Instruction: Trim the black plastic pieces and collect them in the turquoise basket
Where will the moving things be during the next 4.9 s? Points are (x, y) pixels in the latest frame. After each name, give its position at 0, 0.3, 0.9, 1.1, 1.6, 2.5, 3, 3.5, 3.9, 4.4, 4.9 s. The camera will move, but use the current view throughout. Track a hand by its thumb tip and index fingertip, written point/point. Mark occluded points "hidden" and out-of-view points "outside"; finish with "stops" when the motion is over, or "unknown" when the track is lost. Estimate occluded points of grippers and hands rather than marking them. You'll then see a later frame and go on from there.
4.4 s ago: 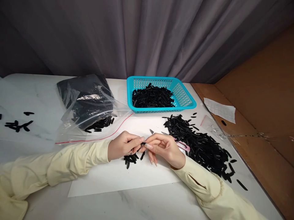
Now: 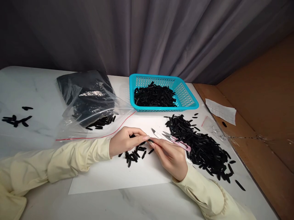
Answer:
small black plastic piece: (150, 141) (151, 140) (152, 141) (151, 141) (171, 94) hidden hidden hidden hidden hidden hidden
small black plastic piece: hidden hidden hidden hidden hidden (144, 137) (153, 143) stops
handful of black plastic pieces: (133, 136) (132, 136) (133, 138) (132, 141) (134, 139) (135, 142) (133, 143) stops
left hand: (149, 137)/(149, 142) (150, 138)/(150, 141) (148, 140)/(152, 140) (146, 141)/(152, 140) (146, 140)/(151, 130) (149, 148)/(153, 129) (147, 143)/(153, 139) stops
right hand: (154, 144)/(148, 140) (155, 144)/(148, 139) (154, 143)/(150, 141) (152, 143)/(149, 141) (170, 104)/(169, 96) (147, 140)/(145, 139) (156, 145)/(155, 145) (157, 145)/(156, 143) (157, 146)/(155, 144) (157, 147)/(156, 143) (158, 144)/(156, 143)

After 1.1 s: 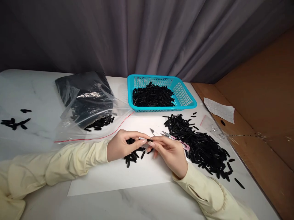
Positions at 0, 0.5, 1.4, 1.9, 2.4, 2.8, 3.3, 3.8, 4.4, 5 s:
small black plastic piece: (150, 141) (168, 93) hidden hidden hidden hidden hidden hidden hidden hidden
small black plastic piece: hidden hidden (142, 137) (151, 143) (150, 143) (150, 143) (150, 143) (150, 143) (149, 143) hidden
left hand: (145, 141)/(150, 139) (145, 140)/(150, 130) (147, 148)/(151, 129) (146, 143)/(152, 139) (145, 143)/(151, 139) (145, 144)/(153, 140) (146, 144)/(154, 140) (145, 144)/(153, 140) (144, 144)/(152, 138) (145, 149)/(151, 129)
right hand: (150, 142)/(148, 141) (167, 103)/(166, 96) (145, 140)/(143, 139) (154, 145)/(153, 144) (155, 144)/(154, 143) (155, 145)/(154, 143) (155, 146)/(154, 143) (156, 144)/(154, 142) (155, 146)/(154, 142) (148, 118)/(148, 117)

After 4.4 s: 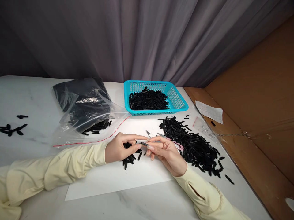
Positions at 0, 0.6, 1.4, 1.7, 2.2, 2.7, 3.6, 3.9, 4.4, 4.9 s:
left hand: (140, 145)/(147, 140) (141, 150)/(146, 131) (141, 150)/(148, 133) (141, 147)/(148, 134) (141, 148)/(149, 139) (141, 146)/(148, 142) (141, 144)/(148, 141) stops
right hand: (150, 146)/(149, 143) (143, 121)/(143, 120) (145, 146)/(142, 149) (141, 146)/(143, 152) (146, 146)/(145, 150) (149, 145)/(146, 150) (148, 147)/(146, 150) (148, 147)/(146, 149) (148, 147)/(145, 146) (148, 146)/(146, 144)

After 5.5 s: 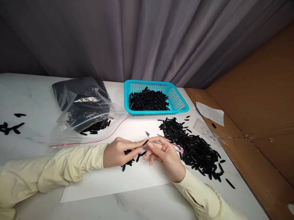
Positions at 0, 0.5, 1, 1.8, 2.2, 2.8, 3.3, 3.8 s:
small black plastic piece: (146, 142) (145, 144) (144, 145) (141, 151) stops
left hand: (139, 149)/(148, 142) (140, 151)/(149, 144) (139, 139)/(129, 156) (141, 146)/(130, 163) (140, 142)/(129, 161) (138, 144)/(127, 158) stops
right hand: (149, 144)/(149, 143) (146, 149)/(144, 141) (147, 148)/(142, 142) (142, 154)/(139, 154) (143, 154)/(139, 154) (143, 153)/(139, 155) (144, 153)/(137, 158) (144, 153)/(138, 154)

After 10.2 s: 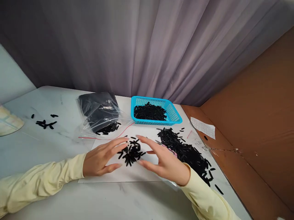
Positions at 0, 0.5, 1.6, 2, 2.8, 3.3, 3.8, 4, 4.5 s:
handful of black plastic pieces: (131, 152) (132, 152) (130, 132) (133, 134) (139, 140) (137, 138) (134, 144) (134, 147) (135, 147)
left hand: (121, 163)/(131, 145) (135, 170)/(135, 137) (139, 123)/(137, 133) (144, 129)/(141, 133) (149, 138)/(143, 138) (145, 137)/(149, 139) (143, 143)/(147, 143) (144, 146)/(148, 144) (144, 146)/(148, 145)
right hand: (140, 163)/(135, 139) (143, 154)/(136, 145) unknown

